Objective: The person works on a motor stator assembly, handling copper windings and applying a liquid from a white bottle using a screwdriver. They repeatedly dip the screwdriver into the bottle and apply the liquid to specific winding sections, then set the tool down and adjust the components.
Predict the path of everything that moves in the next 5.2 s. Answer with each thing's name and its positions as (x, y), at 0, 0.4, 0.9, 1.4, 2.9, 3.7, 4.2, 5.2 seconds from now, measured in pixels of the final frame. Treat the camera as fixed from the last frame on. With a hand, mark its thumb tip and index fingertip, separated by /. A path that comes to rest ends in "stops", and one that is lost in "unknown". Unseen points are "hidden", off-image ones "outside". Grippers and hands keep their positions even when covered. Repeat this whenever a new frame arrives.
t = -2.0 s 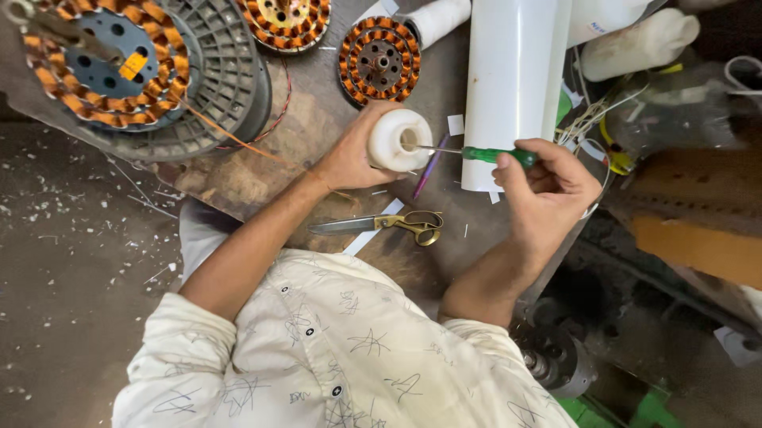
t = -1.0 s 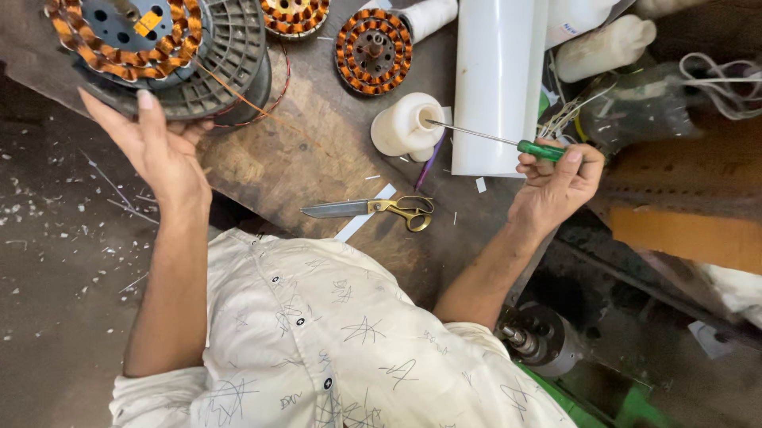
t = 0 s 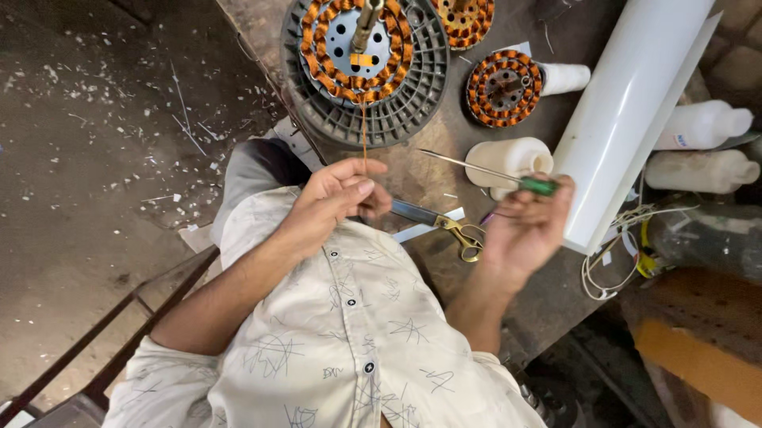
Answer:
green-handled screwdriver: (524, 183) (468, 156) (464, 155) (458, 157) (459, 158) (457, 167) (463, 172) (618, 219)
left hand: (363, 185)/(380, 175) (349, 188)/(365, 187) (346, 187)/(362, 188) (344, 187)/(361, 188) (338, 191)/(351, 184) (339, 194)/(353, 192) (337, 196)/(349, 196) (324, 205)/(332, 198)
right hand: (563, 189)/(555, 188) (509, 161)/(504, 158) (498, 162)/(499, 158) (488, 164)/(490, 159) (493, 165)/(496, 159) (493, 168)/(497, 163) (496, 174)/(501, 169) (663, 233)/(685, 223)

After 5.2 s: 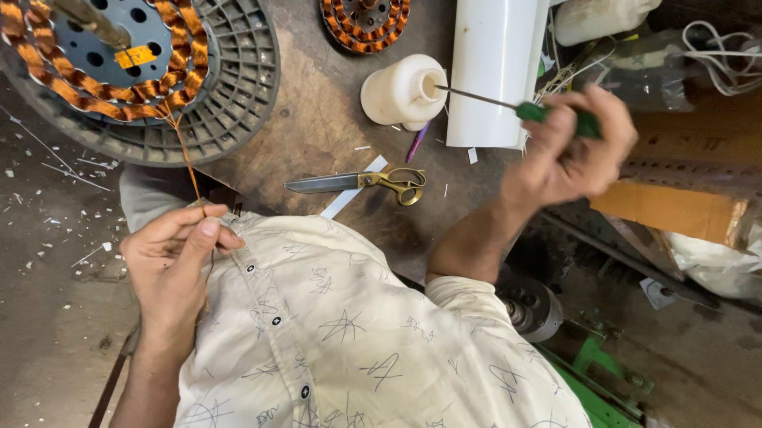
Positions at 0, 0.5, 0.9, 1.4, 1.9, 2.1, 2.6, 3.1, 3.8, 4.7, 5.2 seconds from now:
green-handled screwdriver: (524, 111) (421, 148) (402, 194) (446, 74) (500, 106) (509, 117) (456, 118) (346, 143) (339, 141) (337, 138) (348, 135)
open white plastic bottle: (402, 93) (396, 118) (391, 124) (395, 80) (387, 75) stops
left hand: (213, 223)/(219, 209) (216, 220)/(220, 207) (219, 223)/(220, 209) (216, 219)/(223, 206) (218, 215)/(226, 201) (219, 214)/(228, 200) (226, 220)/(235, 206) (227, 223)/(241, 210) (227, 225)/(238, 213) (229, 224)/(228, 209) (228, 227)/(227, 212)
right hand: (572, 110)/(591, 90) (418, 147)/(427, 136) (387, 188)/(399, 180) (436, 69)/(445, 66) (545, 105)/(544, 106) (557, 126)/(547, 125) (509, 116)/(487, 116) (389, 116)/(372, 126) (375, 109)/(369, 132) (379, 109)/(368, 130) (391, 108)/(382, 132)

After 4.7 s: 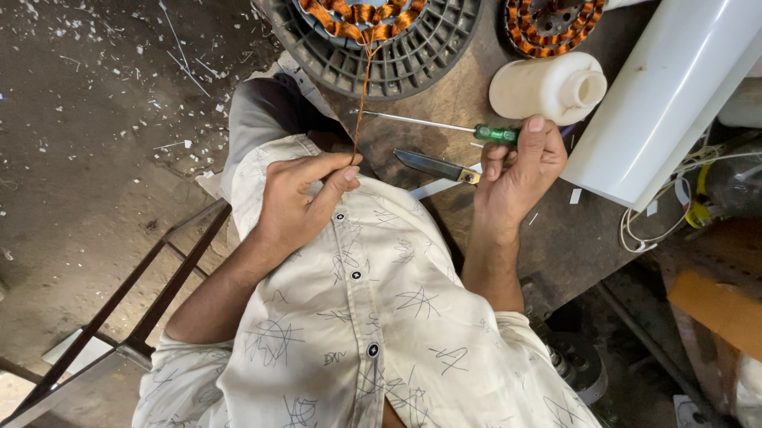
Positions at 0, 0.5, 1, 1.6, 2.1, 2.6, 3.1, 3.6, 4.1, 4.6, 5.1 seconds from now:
green-handled screwdriver: (481, 132) (492, 133) (484, 141) (491, 142) (497, 122) (490, 119) (509, 128) (508, 113) (523, 118) (519, 111) (515, 114)
right hand: (541, 120)/(516, 136) (552, 123)/(526, 143) (546, 131)/(528, 141) (552, 130)/(528, 140) (563, 116)/(535, 132) (553, 113)/(527, 128) (577, 120)/(551, 133) (581, 109)/(549, 125) (588, 114)/(557, 127) (584, 106)/(550, 128) (584, 106)/(550, 127)

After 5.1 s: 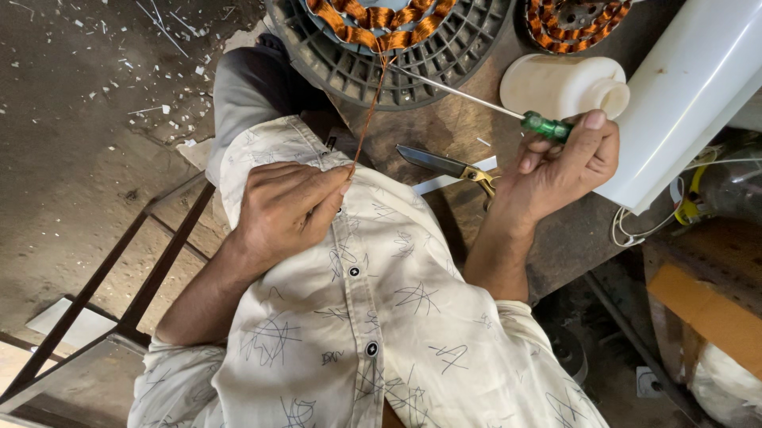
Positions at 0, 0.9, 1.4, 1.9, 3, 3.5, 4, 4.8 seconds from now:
green-handled screwdriver: (530, 120) (527, 127) (496, 167) (494, 171) (551, 137) stops
right hand: (605, 119)/(565, 137) (598, 126)/(563, 132) (551, 194)/(555, 188) (536, 217)/(562, 199) (637, 153)/(600, 158) (635, 148)/(597, 158) (629, 146)/(590, 153) (636, 141)/(598, 155)

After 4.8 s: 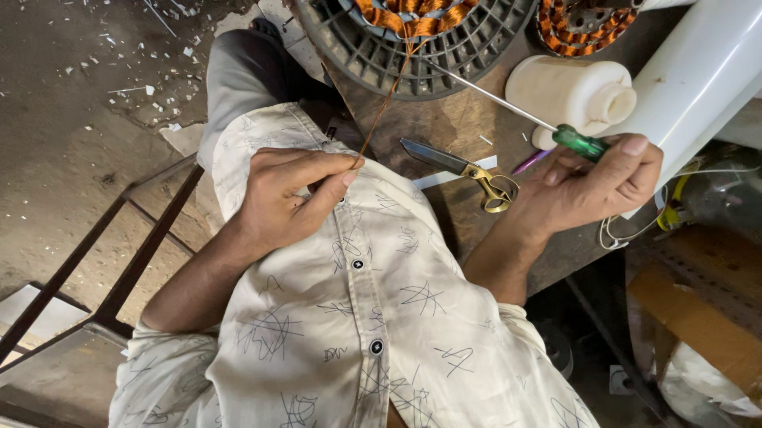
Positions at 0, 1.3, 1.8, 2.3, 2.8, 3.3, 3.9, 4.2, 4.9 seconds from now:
green-handled screwdriver: (563, 134) hidden hidden (561, 131) (534, 96) (524, 124) (514, 132) (515, 135) (507, 147)
left hand: (351, 175)/(355, 162) (376, 132)/(384, 120) (357, 45)/(373, 31) (357, 141)/(366, 136) (346, 156)/(359, 148) (349, 155)/(361, 149) (356, 161)/(366, 157) (352, 161)/(364, 159) (346, 157)/(359, 154)

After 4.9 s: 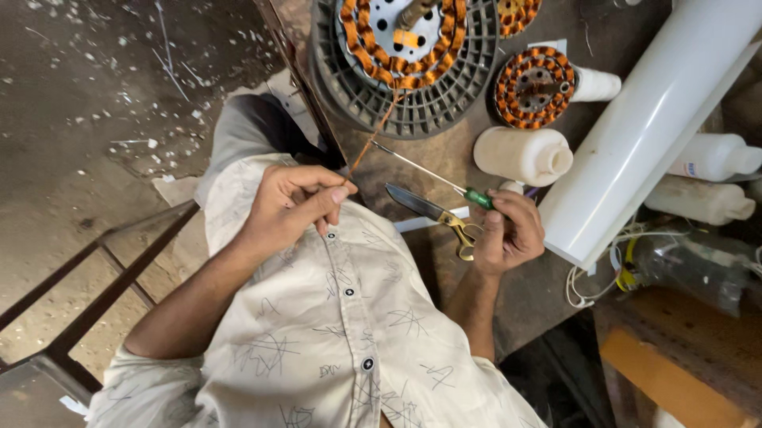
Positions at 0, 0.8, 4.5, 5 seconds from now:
green-handled screwdriver: (470, 195) (470, 187) (572, 162) (572, 162)
copper-wound stator with yellow core: (516, 10) (516, 10) outside (416, 42)
left hand: (342, 193)/(352, 193) (337, 196)/(345, 197) outside (427, 26)/outside
right hand: (494, 208)/(496, 198) (490, 203)/(493, 196) (570, 221)/(623, 225) (428, 123)/(476, 78)

